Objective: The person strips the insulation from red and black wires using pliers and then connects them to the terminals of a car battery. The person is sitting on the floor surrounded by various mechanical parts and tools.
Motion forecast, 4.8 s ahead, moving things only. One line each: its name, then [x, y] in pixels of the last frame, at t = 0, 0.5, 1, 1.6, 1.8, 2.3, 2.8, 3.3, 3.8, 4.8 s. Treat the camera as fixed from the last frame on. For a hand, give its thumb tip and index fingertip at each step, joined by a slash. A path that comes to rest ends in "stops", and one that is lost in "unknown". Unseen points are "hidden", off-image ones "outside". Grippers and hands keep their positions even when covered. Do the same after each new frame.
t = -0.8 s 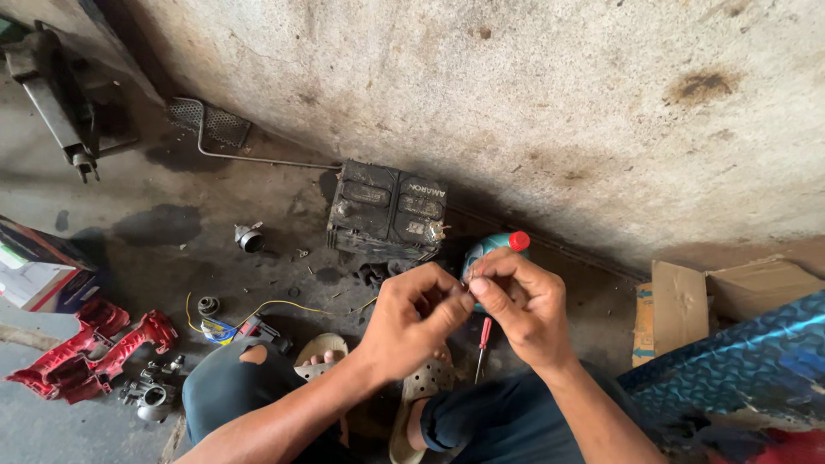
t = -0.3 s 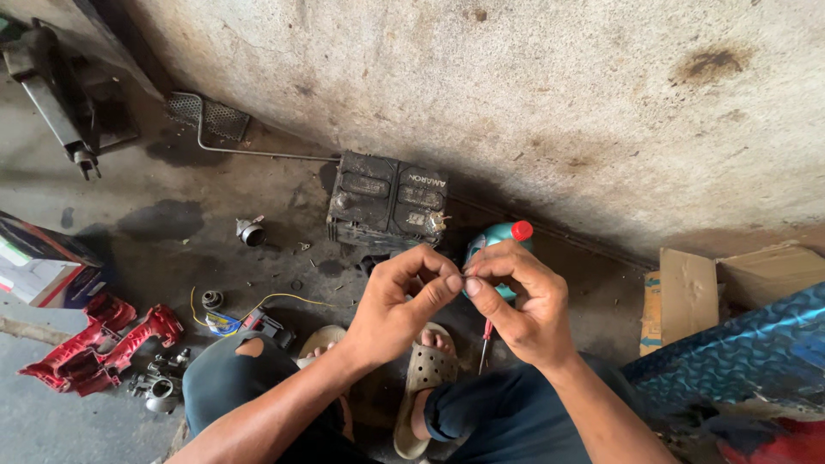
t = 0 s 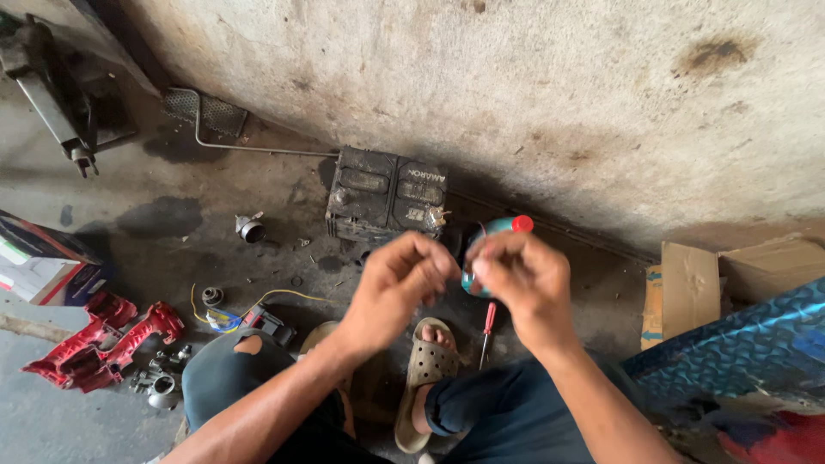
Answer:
thin red and black wire: [464, 271] [422, 247] [399, 234] [396, 236] [395, 235] [394, 235] [394, 235] [395, 234] [396, 233] [390, 226]
left hand: [437, 257]/[439, 263] [365, 234]/[364, 232] [352, 217]/[353, 222] [345, 218]/[347, 217] [343, 217]/[346, 218] [338, 224]/[340, 224] [335, 224]/[337, 226] [338, 222]/[339, 223] [342, 222]/[343, 217] [325, 210]/[333, 215]
right hand: [481, 262]/[482, 255] [405, 246]/[417, 238] [428, 236]/[423, 237] [425, 233]/[420, 240] [425, 233]/[420, 238] [425, 233]/[421, 238] [424, 233]/[421, 238] [425, 234]/[420, 239] [425, 232]/[419, 237] [422, 227]/[417, 231]

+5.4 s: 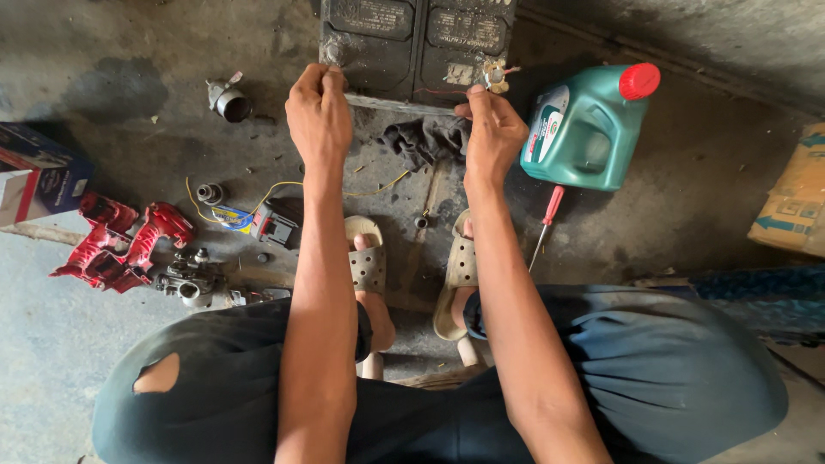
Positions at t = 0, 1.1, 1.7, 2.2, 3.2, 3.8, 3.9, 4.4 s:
thin red and black wire: [431, 90] [431, 91] [429, 87] [427, 90] [433, 98] [396, 43] [389, 33] [374, 28]
left hand: [330, 68]/[337, 80] [332, 71]/[340, 80] [330, 70]/[339, 82] [331, 70]/[340, 82] [330, 69]/[340, 82] [336, 64]/[344, 69] [338, 63]/[346, 69] [343, 61]/[352, 66]
right hand: [477, 88]/[469, 94] [488, 92]/[479, 100] [480, 81]/[473, 95] [474, 85]/[467, 93] [480, 108]/[477, 108] [487, 99]/[500, 82] [485, 97]/[496, 81] [422, 36]/[394, 23]

